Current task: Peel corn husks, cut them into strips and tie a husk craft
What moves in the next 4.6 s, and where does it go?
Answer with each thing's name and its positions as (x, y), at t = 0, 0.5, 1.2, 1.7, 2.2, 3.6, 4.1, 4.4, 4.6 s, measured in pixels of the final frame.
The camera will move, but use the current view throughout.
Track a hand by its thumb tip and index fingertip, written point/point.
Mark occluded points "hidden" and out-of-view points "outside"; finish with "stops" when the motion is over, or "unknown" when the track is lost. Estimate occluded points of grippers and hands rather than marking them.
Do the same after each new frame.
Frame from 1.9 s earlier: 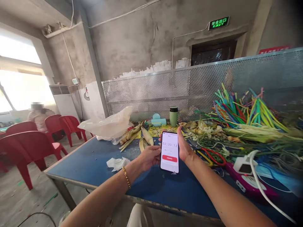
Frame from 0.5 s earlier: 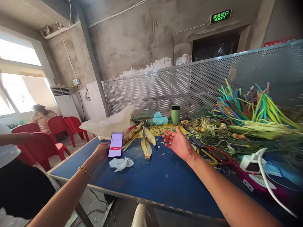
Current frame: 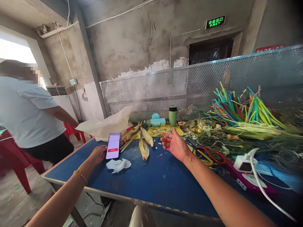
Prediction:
pale corn husk leaf: (144, 149) (144, 149) (144, 149) (144, 149) hidden (165, 158) stops
rolled pale corn husk: (147, 137) (147, 137) (150, 138) (156, 136) (155, 132) stops
right hand: (173, 129)/(162, 134) (155, 149)/(156, 152) (145, 171)/(152, 172) (148, 167)/(153, 168) (151, 161)/(157, 165) (165, 138)/(169, 142) (175, 133)/(175, 139) (167, 135)/(171, 142) (172, 131)/(171, 137)

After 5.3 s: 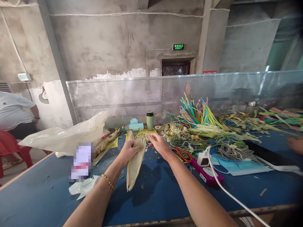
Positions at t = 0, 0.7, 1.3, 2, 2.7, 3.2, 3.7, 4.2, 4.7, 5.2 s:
pale corn husk leaf: (135, 163) (139, 148) (135, 135) (139, 135) (145, 135) (132, 143) (131, 142) (127, 139) (121, 137) (125, 137)
narrow curled husk piece: hidden hidden hidden hidden (123, 142) (117, 149) stops
scissors with yellow and red handles: (180, 154) (180, 154) (180, 154) (180, 154) (180, 154) (180, 154) (174, 156) (163, 139) (150, 154) (152, 153)
left hand: (145, 146)/(140, 148) (145, 150)/(143, 147) (143, 145)/(142, 146) (142, 145)/(141, 149) (124, 141)/(120, 138) (142, 143)/(142, 147) (143, 144)/(141, 147) (137, 141)/(138, 141) (130, 136)/(130, 134) (134, 135)/(133, 133)
right hand: (148, 137)/(147, 140) (143, 140)/(145, 144) (142, 142)/(144, 146) (152, 142)/(151, 143) (149, 143)/(151, 147) (163, 150)/(165, 151) (174, 152)/(174, 150) (165, 143)/(163, 132) (141, 150)/(145, 149) (142, 147)/(146, 149)

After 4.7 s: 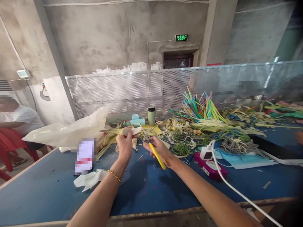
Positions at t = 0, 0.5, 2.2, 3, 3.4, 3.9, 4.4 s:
pale corn husk leaf: (124, 131) (127, 132) (127, 133) (126, 134) (129, 134) (138, 140) (149, 135)
scissors with yellow and red handles: (153, 148) (155, 147) hidden (179, 148) (166, 153) (173, 163) (173, 163)
left hand: (132, 130)/(132, 128) (136, 130)/(135, 128) (139, 132)/(137, 133) (139, 134)/(137, 136) (141, 136)/(138, 136) (151, 148)/(147, 149) (152, 146)/(148, 151)

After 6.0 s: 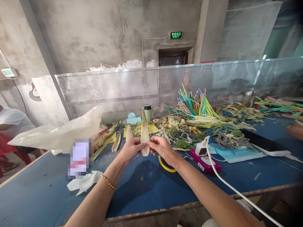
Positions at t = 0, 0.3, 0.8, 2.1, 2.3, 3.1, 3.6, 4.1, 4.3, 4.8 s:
pale corn husk leaf: (145, 134) (145, 134) (145, 134) (145, 134) (145, 134) (144, 133) (141, 138) (115, 119) (133, 127) (135, 128)
thin corn husk strip: hidden hidden hidden hidden hidden hidden hidden (155, 139) (153, 140) (163, 126)
left hand: (149, 143)/(146, 148) (148, 143)/(143, 148) (147, 144)/(142, 148) (147, 144)/(141, 149) (148, 145)/(143, 149) (149, 143)/(146, 148) (136, 137)/(132, 144) (117, 127)/(117, 127) (137, 134)/(136, 137) (139, 136)/(136, 140)
right hand: (146, 143)/(149, 145) (146, 145)/(149, 147) (148, 146)/(151, 148) (149, 146)/(151, 149) (148, 146)/(151, 149) (145, 142)/(148, 147) (149, 142)/(153, 146) (153, 142)/(155, 146) (152, 142)/(154, 147) (163, 132)/(164, 134)

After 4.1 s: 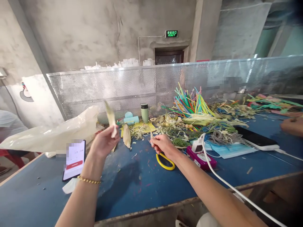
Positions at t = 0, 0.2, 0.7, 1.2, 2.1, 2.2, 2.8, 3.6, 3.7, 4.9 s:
pale corn husk leaf: (111, 119) (130, 126) (131, 127) (142, 130) (143, 131) (143, 131) (142, 132) (143, 130) (144, 129) (141, 127)
thin corn husk strip: (152, 138) (150, 139) (160, 124) hidden hidden hidden hidden hidden hidden hidden
left hand: (113, 127)/(113, 127) (134, 133)/(133, 136) (136, 135)/(133, 139) (144, 139)/(142, 141) (142, 143)/(140, 145) (142, 143)/(140, 146) (143, 144)/(141, 149) (144, 144)/(143, 147) (145, 143)/(142, 145) (142, 140)/(141, 145)
right hand: (150, 141)/(152, 145) (149, 141)/(151, 145) (160, 131)/(161, 133) (140, 143)/(144, 149) (145, 145)/(146, 148) (145, 145)/(146, 148) (146, 146)/(147, 148) (146, 145)/(148, 147) (145, 144)/(148, 147) (141, 141)/(146, 147)

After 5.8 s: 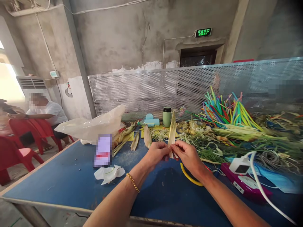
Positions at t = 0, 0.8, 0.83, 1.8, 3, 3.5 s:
pale corn husk leaf: (172, 133) (166, 136) (166, 137) (164, 140) (158, 136) (168, 144)
left hand: (175, 147)/(170, 155) (168, 144)/(165, 150) (168, 144)/(166, 150) (170, 143)/(166, 150) (164, 137)/(161, 144) (173, 145)/(167, 151)
right hand: (170, 144)/(174, 152) (169, 148)/(172, 156) (169, 148)/(172, 157) (169, 148)/(173, 156) (178, 150)/(177, 151) (168, 151)/(174, 158)

